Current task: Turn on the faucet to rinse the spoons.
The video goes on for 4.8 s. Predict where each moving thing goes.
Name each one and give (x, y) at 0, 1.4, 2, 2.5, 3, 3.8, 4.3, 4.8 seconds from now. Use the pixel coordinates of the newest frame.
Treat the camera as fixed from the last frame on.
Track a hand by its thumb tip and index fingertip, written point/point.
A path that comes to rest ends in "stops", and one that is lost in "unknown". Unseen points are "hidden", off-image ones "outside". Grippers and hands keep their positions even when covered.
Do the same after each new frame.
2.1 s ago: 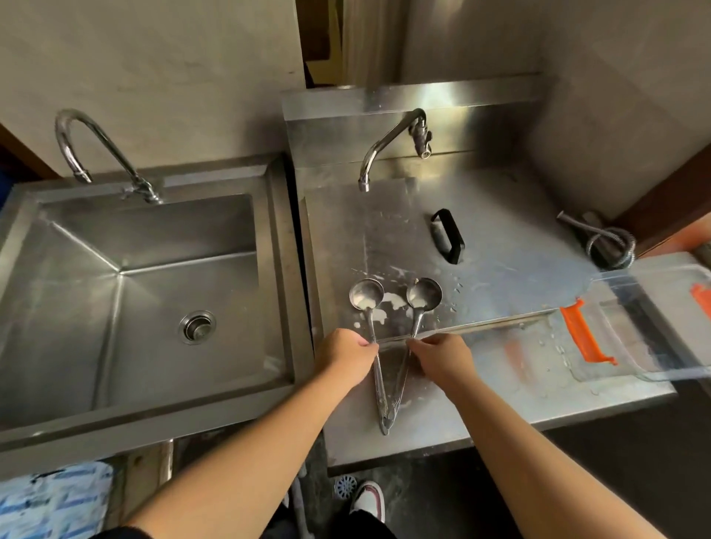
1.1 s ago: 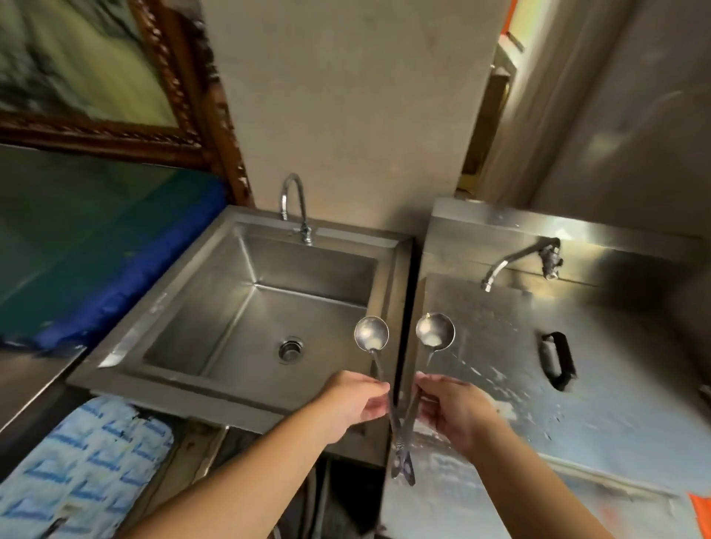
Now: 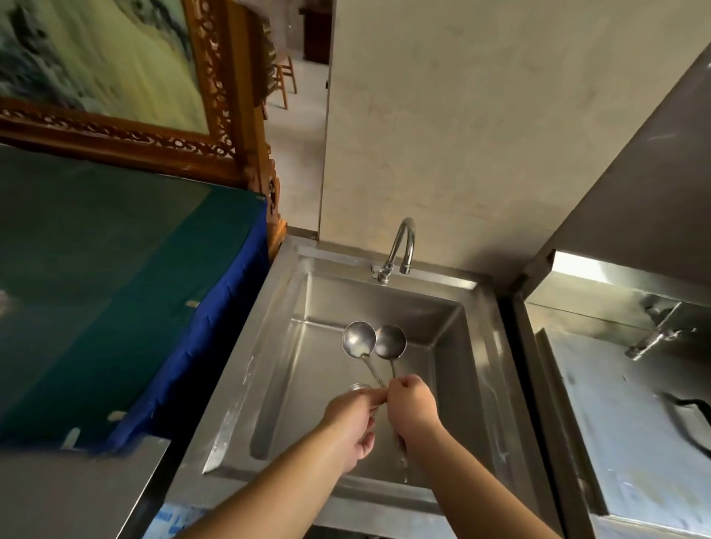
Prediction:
steel ladle spoon: (364, 355) (404, 314) (401, 306) (403, 305) (404, 307) (394, 306) (395, 312) (394, 316)
steel ladle spoon: (392, 358) (447, 293) (440, 283) (441, 280) (442, 281) (436, 297) stops
left hand: (392, 396)/(387, 396) (378, 281)/(375, 265) (379, 279)/(376, 274) (381, 274)/(375, 274) (380, 272)/(374, 274) (399, 306)/(395, 291) (397, 298)/(397, 297) (394, 322)/(396, 298)
right hand: (399, 387)/(389, 393) (421, 312)/(443, 323) (413, 305)/(437, 313) (414, 302)/(440, 310) (415, 304)/(442, 310) (407, 314)/(425, 324) (404, 320)/(421, 319) (403, 323)/(415, 324)

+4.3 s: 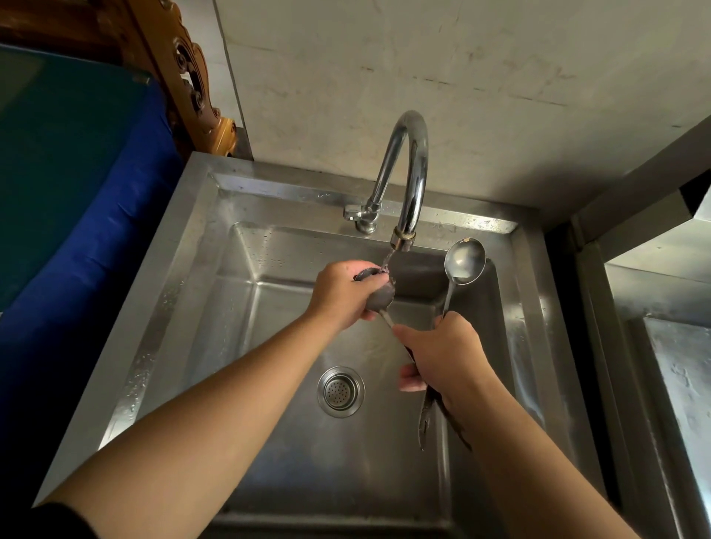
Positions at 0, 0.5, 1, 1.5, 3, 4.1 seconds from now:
steel ladle spoon: (381, 308) (381, 313) (381, 310) (367, 313) (383, 337) (385, 339)
steel ladle spoon: (454, 282) (452, 286) (455, 287) (443, 291) (389, 293) (393, 299)
left hand: (386, 275)/(386, 273) (381, 319)/(385, 273) (378, 266)/(385, 271) (376, 311)/(374, 283) (366, 286)/(351, 258) (386, 296)/(394, 257)
right hand: (399, 328)/(430, 333) (396, 332)/(419, 336) (393, 328)/(418, 320) (385, 336)/(403, 339) (404, 320)/(401, 323) (409, 334)/(402, 333)

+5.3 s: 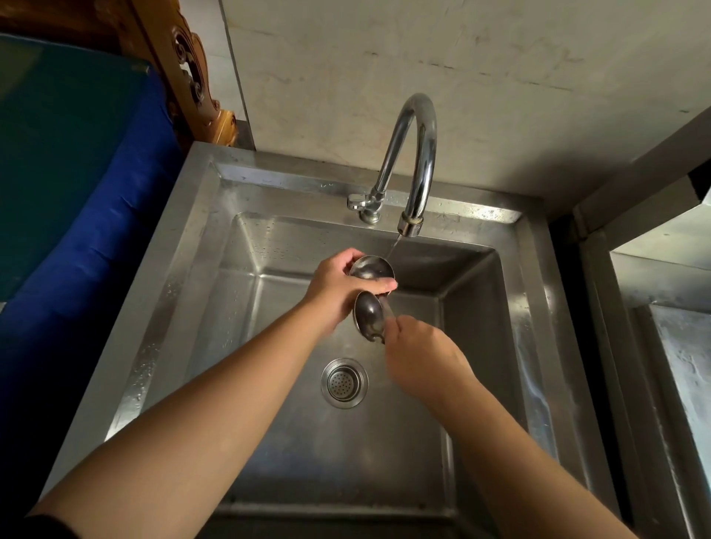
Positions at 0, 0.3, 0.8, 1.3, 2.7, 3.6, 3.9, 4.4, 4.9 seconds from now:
steel ladle spoon: (377, 333) (385, 310) (385, 308) (382, 295) (381, 296) (388, 286) (397, 294) (396, 273) (356, 319)
steel ladle spoon: (379, 282) (390, 272) (387, 276) (401, 264) (394, 268) (409, 263) (416, 268) (415, 259) (400, 306)
left hand: (395, 288)/(376, 271) (378, 245)/(381, 248) (389, 271)/(383, 263) (372, 294)/(374, 276) (349, 221)/(384, 250) (365, 229)/(383, 245) (356, 216)/(356, 189) (370, 274)/(362, 255) (369, 323)/(379, 338)
right hand: (395, 330)/(388, 326) (400, 311)/(392, 327) (398, 307)/(387, 328) (401, 291)/(400, 318) (402, 294)/(402, 323) (410, 288)/(399, 315) (419, 296)/(411, 329) (409, 280)/(402, 310) (401, 329)/(379, 350)

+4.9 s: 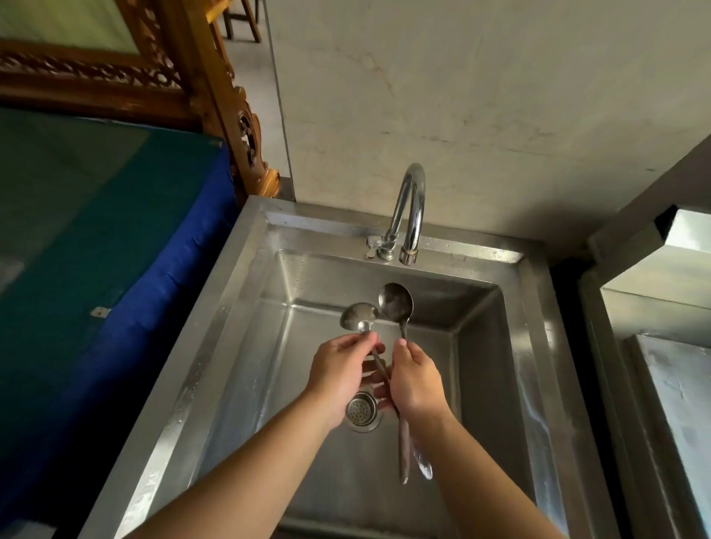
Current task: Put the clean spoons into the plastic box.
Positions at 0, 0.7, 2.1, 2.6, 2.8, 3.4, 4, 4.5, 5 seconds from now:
steel ladle spoon: (367, 330) (349, 181) hidden hidden hidden outside outside outside outside
steel ladle spoon: (402, 321) (601, 198) hidden hidden hidden hidden hidden hidden outside
left hand: (377, 334)/(385, 347) (334, 197)/(344, 159) unknown
right hand: (403, 340)/(385, 357) (663, 261)/(649, 199) unknown

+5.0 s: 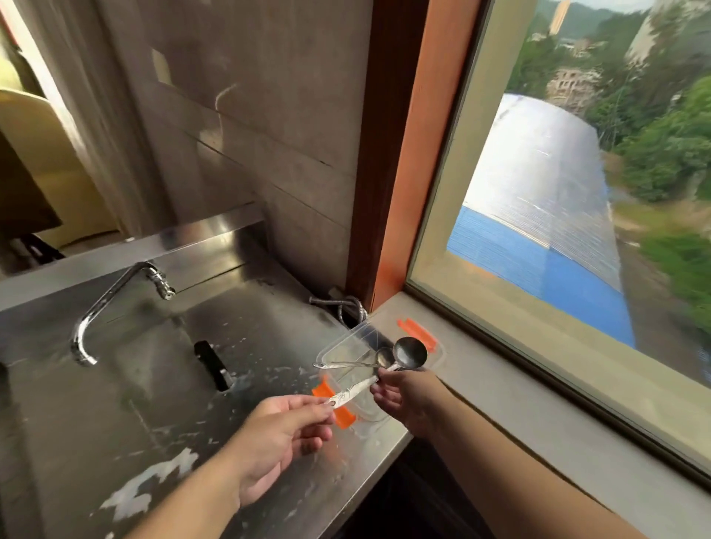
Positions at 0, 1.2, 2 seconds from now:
steel ladle spoon: (394, 367) (388, 379) (396, 386)
left hand: (330, 413)/(333, 409) (332, 391)/(332, 403) (363, 390)/(355, 361)
right hand: (375, 377)/(373, 377) (358, 380)/(371, 399) (401, 402)/(399, 390)

